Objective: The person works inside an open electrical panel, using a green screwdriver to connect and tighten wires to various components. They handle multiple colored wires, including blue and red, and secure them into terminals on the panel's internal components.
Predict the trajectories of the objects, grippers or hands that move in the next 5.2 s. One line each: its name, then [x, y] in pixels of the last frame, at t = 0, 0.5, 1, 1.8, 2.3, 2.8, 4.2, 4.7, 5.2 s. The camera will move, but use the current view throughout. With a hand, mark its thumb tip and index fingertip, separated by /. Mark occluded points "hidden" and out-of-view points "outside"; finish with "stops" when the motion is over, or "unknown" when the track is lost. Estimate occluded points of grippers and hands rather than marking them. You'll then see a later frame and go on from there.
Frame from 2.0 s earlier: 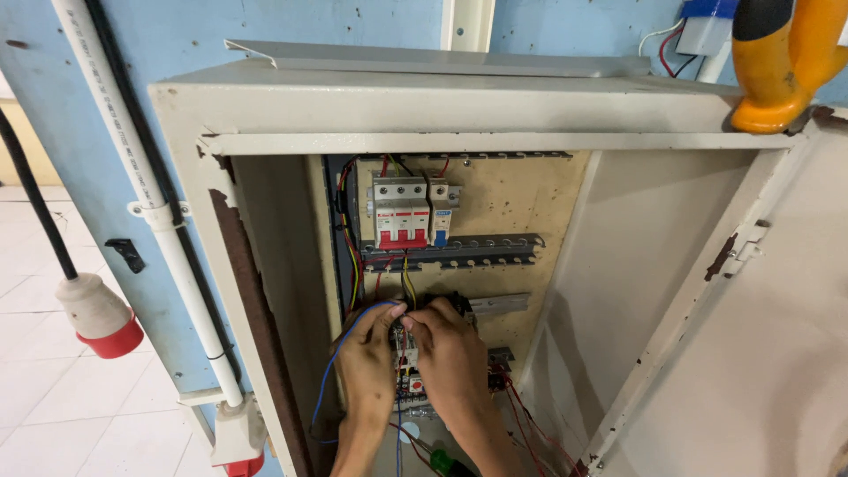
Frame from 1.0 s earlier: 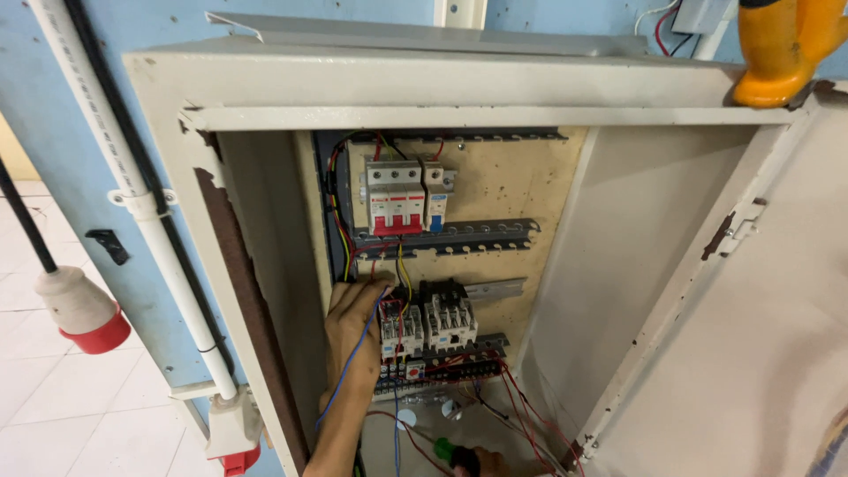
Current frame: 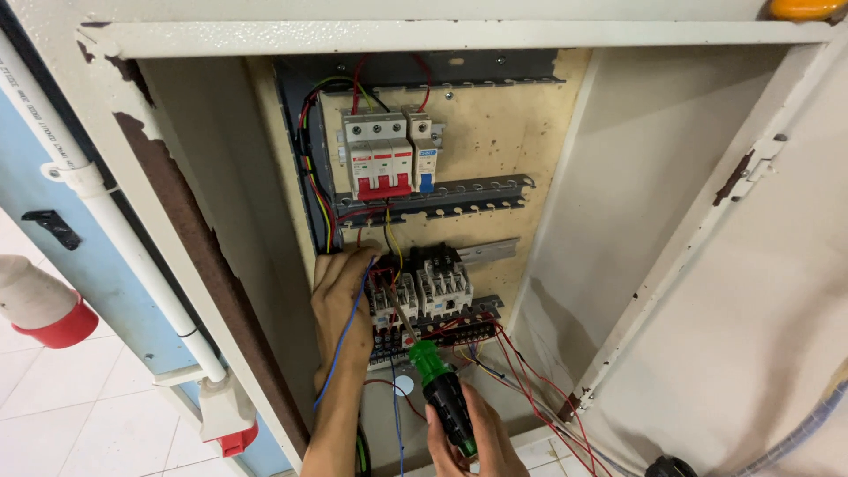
green and black screwdriver: [435, 376] [417, 393] [457, 433] [386, 463] [492, 444] [440, 429] [461, 408] stops
blue wire: [343, 334] [340, 331] [341, 338] [380, 393] outside outside outside outside outside
left hand: [347, 292]/[383, 249] [360, 270]/[373, 252] [362, 267]/[378, 252] [402, 310]/[414, 269] [482, 418]/[484, 407] [485, 469]/[477, 466] outside outside outside
right hand: [427, 415]/[462, 382] [395, 431]/[397, 389] [420, 390]/[451, 347] [470, 402]/[447, 362] [500, 421]/[500, 394] [477, 421]/[474, 398] outside outside outside

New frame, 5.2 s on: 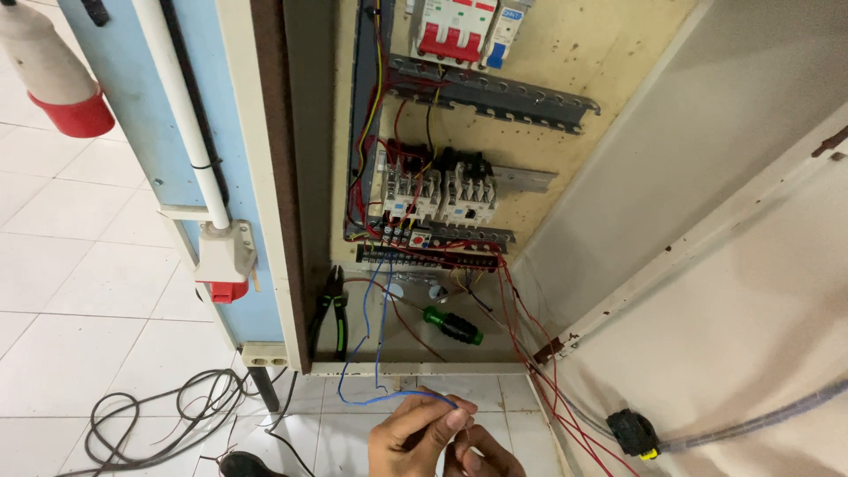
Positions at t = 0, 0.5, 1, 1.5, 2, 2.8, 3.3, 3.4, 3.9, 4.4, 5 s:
green and black screwdriver: [445, 322] [445, 322] [445, 322] [445, 322] [445, 322] [445, 322] [445, 322] [445, 323] [444, 327] [488, 385] [456, 276]
blue wire: [344, 399] [340, 401] [338, 399] [335, 398] [338, 408] [330, 403] [351, 343] [342, 302] [319, 170] [313, 181] [325, 168]
left hand: [463, 410]/[469, 421] [465, 413]/[471, 401] [466, 408]/[471, 410] [454, 403]/[457, 400] [447, 401]/[450, 412] [448, 392]/[451, 405] [448, 317]/[441, 328] [436, 272]/[434, 276] [413, 139]/[423, 138] [404, 145]/[420, 143] [407, 147]/[415, 140]
right hand: [463, 455]/[461, 463] [485, 433]/[467, 446] [476, 442]/[471, 453] [462, 433]/[451, 428] [453, 451]/[457, 426] [457, 419]/[455, 413] [468, 332]/[453, 333] [450, 312]/[463, 281] [447, 350]/[463, 320] [491, 412]/[498, 390] [442, 291]/[483, 275]

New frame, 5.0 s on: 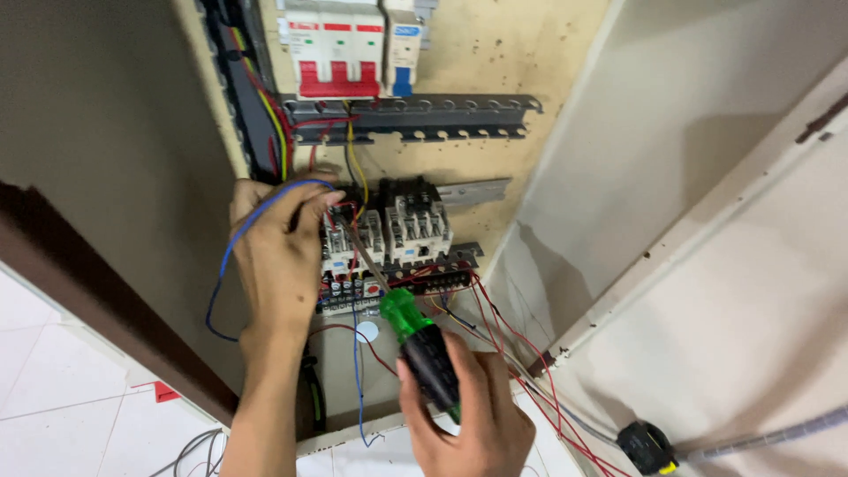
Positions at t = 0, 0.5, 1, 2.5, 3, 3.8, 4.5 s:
green and black screwdriver: [416, 338] [400, 331] [388, 327] [355, 321] [379, 329] [381, 318] [373, 318]
blue wire: [231, 245] [215, 230] [216, 230] [232, 229] [232, 234] [240, 254] [289, 280]
left hand: [327, 194]/[336, 184] [331, 193]/[332, 198] [328, 192]/[320, 188] [337, 189]/[335, 188] [335, 196]/[331, 196] [328, 203]/[335, 192] [346, 292]/[370, 290]
right hand: [403, 360]/[445, 335] [392, 368]/[417, 337] [372, 352]/[419, 322] [304, 401]/[351, 331] [379, 380]/[368, 367] [360, 339]/[408, 324] [395, 330]/[366, 332]

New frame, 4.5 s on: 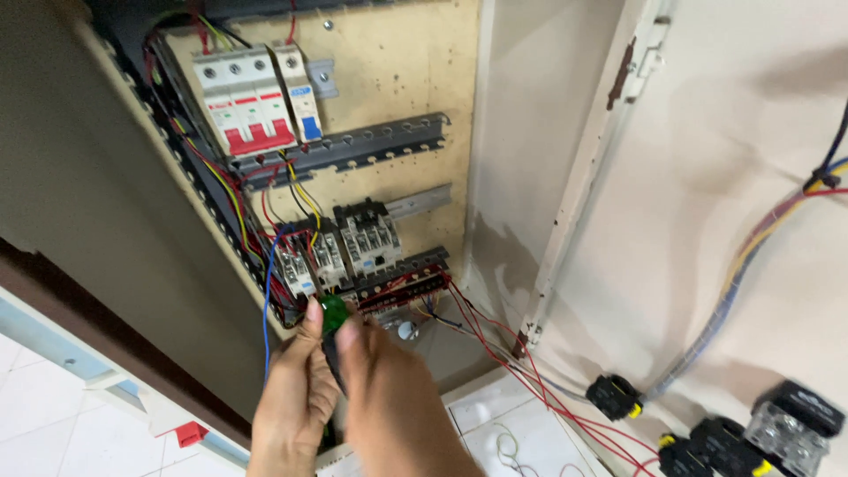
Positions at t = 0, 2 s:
green and black screwdriver: [334, 322] [442, 393]
blue wire: [266, 307] [264, 193]
left hand: [316, 308]/[339, 304] [228, 205]/[237, 195]
right hand: [349, 327]/[336, 338] [454, 394]/[459, 383]

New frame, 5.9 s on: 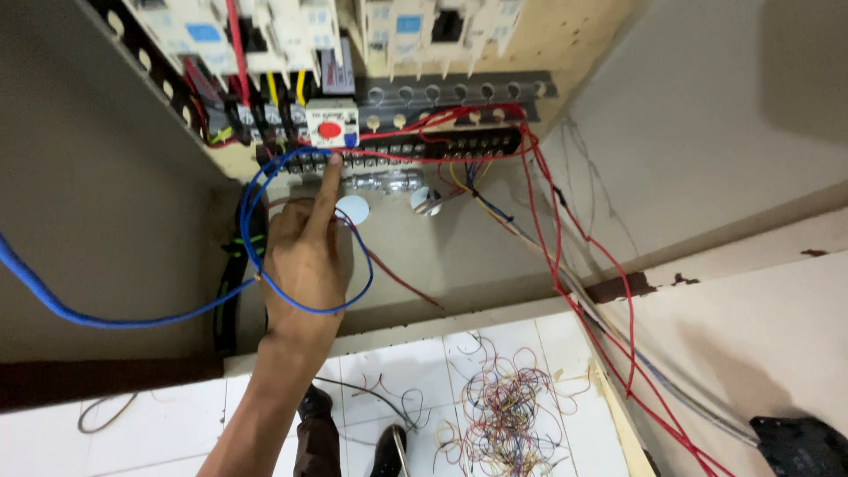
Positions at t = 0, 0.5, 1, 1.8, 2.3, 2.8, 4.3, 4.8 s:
green and black screwdriver: hidden hidden hidden [455, 254] [455, 254] [455, 254] [444, 272] [510, 300]
blue wire: [311, 310] [343, 288] [338, 286] [335, 302] [351, 292] [335, 293] [362, 297] [369, 296]
left hand: [332, 221]/[335, 160] [478, 159]/[487, 163] [480, 136]/[496, 135] [503, 165]/[496, 160] [507, 173]/[513, 173] [508, 173]/[501, 183] [482, 138]/[485, 133] [480, 129]/[474, 151]

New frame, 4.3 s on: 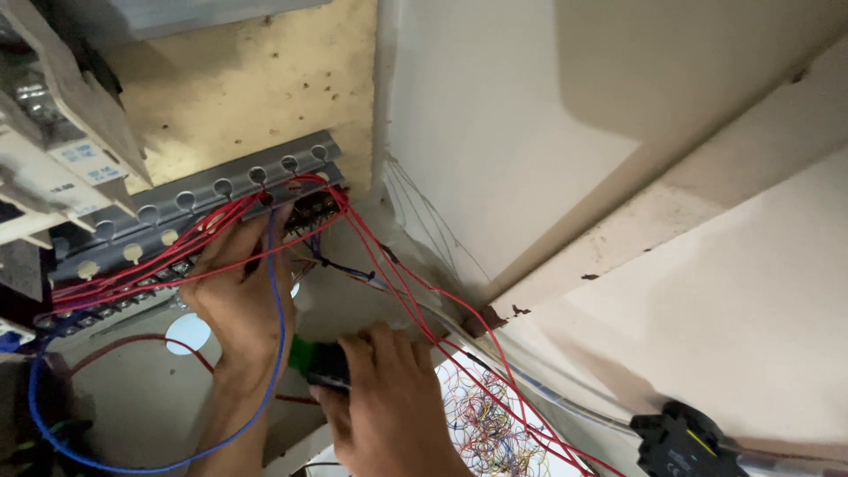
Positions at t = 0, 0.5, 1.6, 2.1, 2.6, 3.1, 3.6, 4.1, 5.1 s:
green and black screwdriver: [315, 360] [396, 361] [388, 336] [384, 340] [382, 345] [381, 341] [384, 335] [385, 337] [359, 343]
blue wire: [199, 454] [214, 443] [219, 438] [219, 436] [219, 434] [216, 436] [213, 435] [230, 427] [210, 447]
left hand: [287, 213]/[288, 207] [284, 203]/[287, 228] [281, 204]/[287, 234] [284, 208]/[292, 212] [282, 210]/[301, 204] [269, 230]/[297, 202] [282, 215]/[297, 200] [293, 217]/[305, 197] [275, 242]/[307, 202]
right hand: [323, 391]/[342, 349] [394, 396]/[416, 348] [399, 368]/[410, 320] [383, 376]/[396, 320] [375, 376]/[393, 320] [374, 379]/[394, 315] [380, 372]/[393, 319] [385, 375]/[406, 333] [375, 362]/[363, 383]

